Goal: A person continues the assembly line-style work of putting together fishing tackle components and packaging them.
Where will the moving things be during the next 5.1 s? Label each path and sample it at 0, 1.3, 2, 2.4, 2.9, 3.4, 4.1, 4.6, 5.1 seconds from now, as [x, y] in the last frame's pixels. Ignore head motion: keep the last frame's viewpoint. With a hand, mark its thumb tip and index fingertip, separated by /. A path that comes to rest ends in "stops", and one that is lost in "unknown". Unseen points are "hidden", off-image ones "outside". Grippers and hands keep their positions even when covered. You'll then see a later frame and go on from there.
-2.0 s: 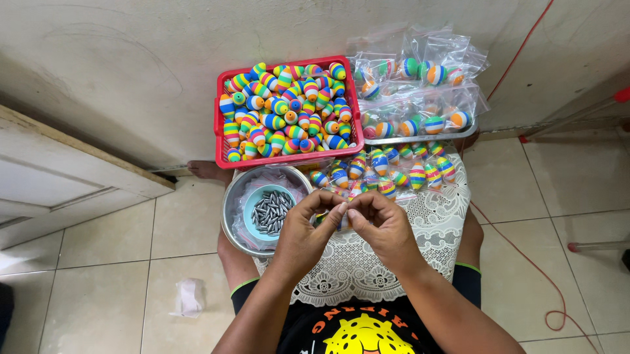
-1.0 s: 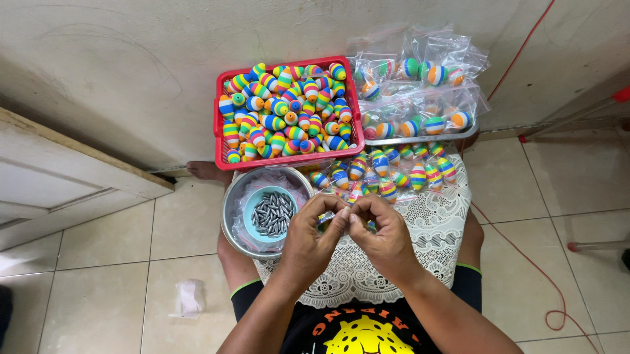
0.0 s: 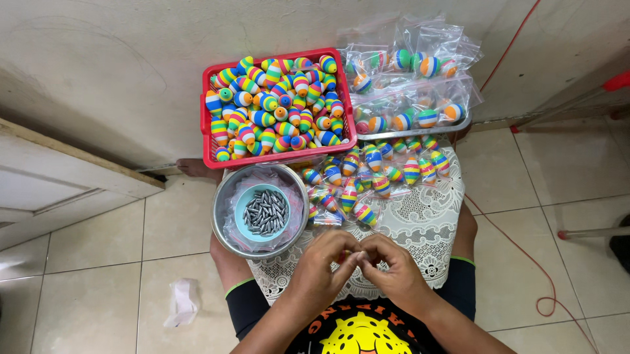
striped float in small zip bag: [350, 257] [388, 157] stops
small clear zip bag: hidden hidden hidden hidden [232, 181] [235, 179] [296, 209] [334, 210] [341, 218]
left hand: [363, 256]/[358, 255] [312, 233]/[314, 225] [230, 192]/[231, 188] [240, 189]/[236, 190] [240, 187]/[238, 189] [243, 186]/[242, 187] [283, 201]/[288, 198] [332, 222]/[331, 222] [345, 236]/[341, 232]
right hand: [357, 261]/[353, 258] [399, 183]/[401, 176] [389, 215]/[389, 214] [384, 219]/[384, 218] [384, 220]/[384, 219] [385, 219]/[383, 219] [364, 213]/[359, 203] [340, 206]/[339, 205] [350, 203]/[351, 208]

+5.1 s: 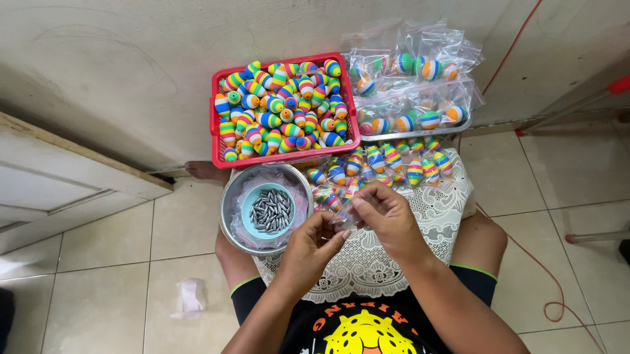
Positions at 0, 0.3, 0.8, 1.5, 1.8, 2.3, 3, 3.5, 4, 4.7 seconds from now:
small clear zip bag: [345, 216] [351, 211] [344, 213] [341, 211] [345, 215] [353, 238] [344, 228] [345, 233] [355, 233] [344, 233]
left hand: [349, 234]/[345, 230] [346, 223]/[345, 218] [327, 202]/[335, 207] [322, 205]/[323, 205] [342, 224]/[322, 191] [365, 253]/[362, 232] [358, 238]/[346, 225] [358, 245]/[346, 218] [363, 252]/[356, 220] [357, 250]/[349, 210]
right hand: [354, 202]/[355, 206] [366, 196]/[366, 201] [361, 203]/[358, 209] [362, 214]/[360, 215] [368, 206]/[366, 222] [352, 226]/[375, 244] [398, 227]/[379, 237] [362, 258]/[348, 232] [358, 245]/[349, 239] [345, 249]/[337, 239]

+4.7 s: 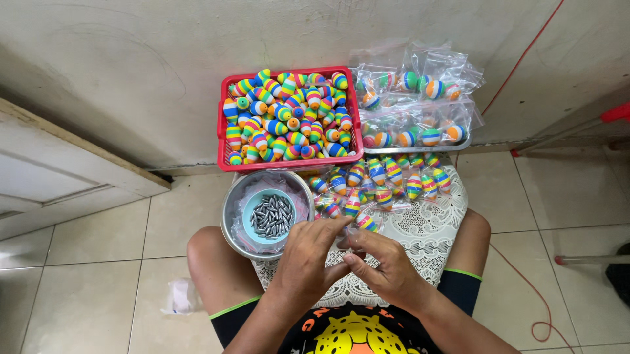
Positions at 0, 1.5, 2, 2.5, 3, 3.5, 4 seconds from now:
small clear zip bag: [345, 241] [351, 240] [349, 233] [346, 227] [350, 239] [345, 236] [345, 240]
left hand: [357, 259]/[351, 219] [359, 252]/[353, 214] [341, 240]/[343, 230] [325, 223]/[327, 228] [364, 252]/[357, 214] [359, 246]/[349, 216] [362, 256]/[352, 221]
right hand: [345, 257]/[338, 247] [344, 256]/[343, 232] [367, 233]/[354, 231] [377, 230]/[365, 229] [353, 253]/[349, 227] [347, 256]/[345, 240] [351, 257]/[345, 248]

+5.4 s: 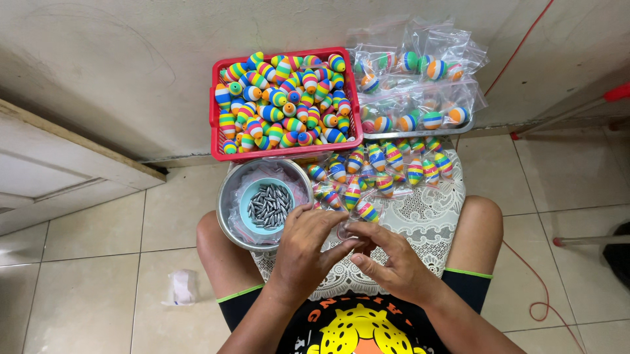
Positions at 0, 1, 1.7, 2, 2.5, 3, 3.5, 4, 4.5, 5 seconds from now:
small clear zip bag: [343, 234] [318, 256] [300, 251] [299, 248] [290, 223] [305, 205] [327, 205] [339, 201] [335, 208] [344, 200]
rainbow striped fishing float: hidden hidden hidden [282, 94] [283, 100] [334, 192] [344, 203] [364, 193] [348, 207] [350, 201]
left hand: [359, 242]/[347, 217] [339, 271]/[329, 240] [325, 263]/[311, 234] [323, 261]/[307, 231] [312, 235]/[293, 209] [324, 210]/[307, 182] [350, 215]/[338, 186] [356, 212]/[339, 181] [355, 220]/[345, 187] [360, 207]/[353, 177]
right hand: [354, 258]/[344, 226] [361, 201]/[356, 191] [296, 122]/[297, 102] [280, 105]/[270, 89] [288, 113]/[279, 93] [348, 201]/[338, 178] [357, 210]/[354, 190] [385, 200]/[382, 180] [357, 213]/[353, 194] [356, 203]/[356, 192]

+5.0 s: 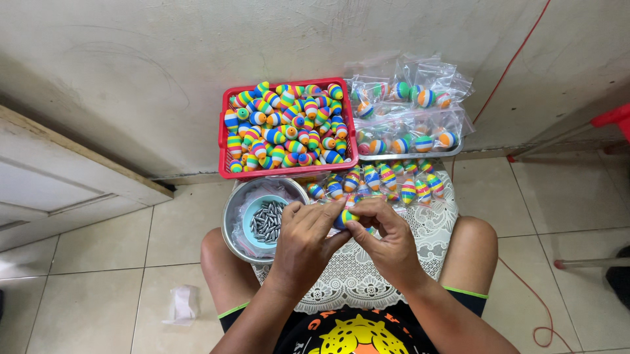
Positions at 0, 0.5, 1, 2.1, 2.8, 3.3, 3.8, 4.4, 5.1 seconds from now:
small clear zip bag: [340, 218] [340, 218] [341, 209] [336, 225] [336, 230] [336, 232] [333, 236] [333, 238] [336, 232]
rainbow striped fishing float: [345, 219] [341, 219] [338, 210] [333, 228] [334, 233] stops
left hand: [354, 226]/[347, 197] [350, 225]/[346, 191] [346, 225]/[318, 182] [334, 218]/[330, 217] [332, 217]/[336, 221] [334, 218]/[339, 225] [340, 227]/[342, 228] [341, 228]/[341, 230] [332, 224]/[334, 226]
right hand: [351, 222]/[351, 211] [340, 232]/[342, 214] [362, 210]/[354, 211] [349, 227]/[344, 227] [346, 234]/[344, 235] [343, 236]/[344, 221] [343, 232]/[338, 231] [342, 232]/[341, 233] [344, 238]/[346, 242]

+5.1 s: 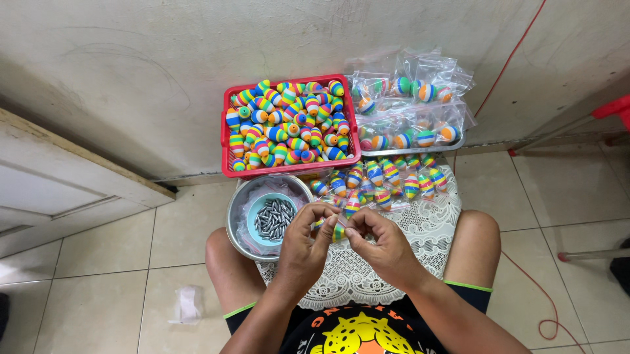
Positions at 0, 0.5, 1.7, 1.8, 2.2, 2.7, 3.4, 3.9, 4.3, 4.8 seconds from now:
small clear zip bag: [339, 227] [339, 235] [413, 172] [408, 169] [404, 173] stops
rainbow striped fishing float: [335, 231] [336, 238] [411, 171] [407, 169] stops
small clear zip bag: hidden hidden hidden hidden hidden hidden hidden hidden [298, 201] [286, 191]
left hand: [335, 219]/[337, 221] [331, 226]/[333, 228] [386, 271]/[384, 242] [385, 270]/[380, 242] [384, 272]/[380, 243] [313, 257]/[311, 243] [297, 207]/[299, 206] [294, 204]/[296, 207] [293, 200]/[292, 202] [282, 186]/[283, 182]
right hand: [347, 233]/[349, 237] [348, 247]/[353, 254] [422, 182]/[424, 180] [413, 183]/[413, 181] [406, 189]/[409, 182] [411, 218]/[413, 211] [395, 230]/[396, 225] stops

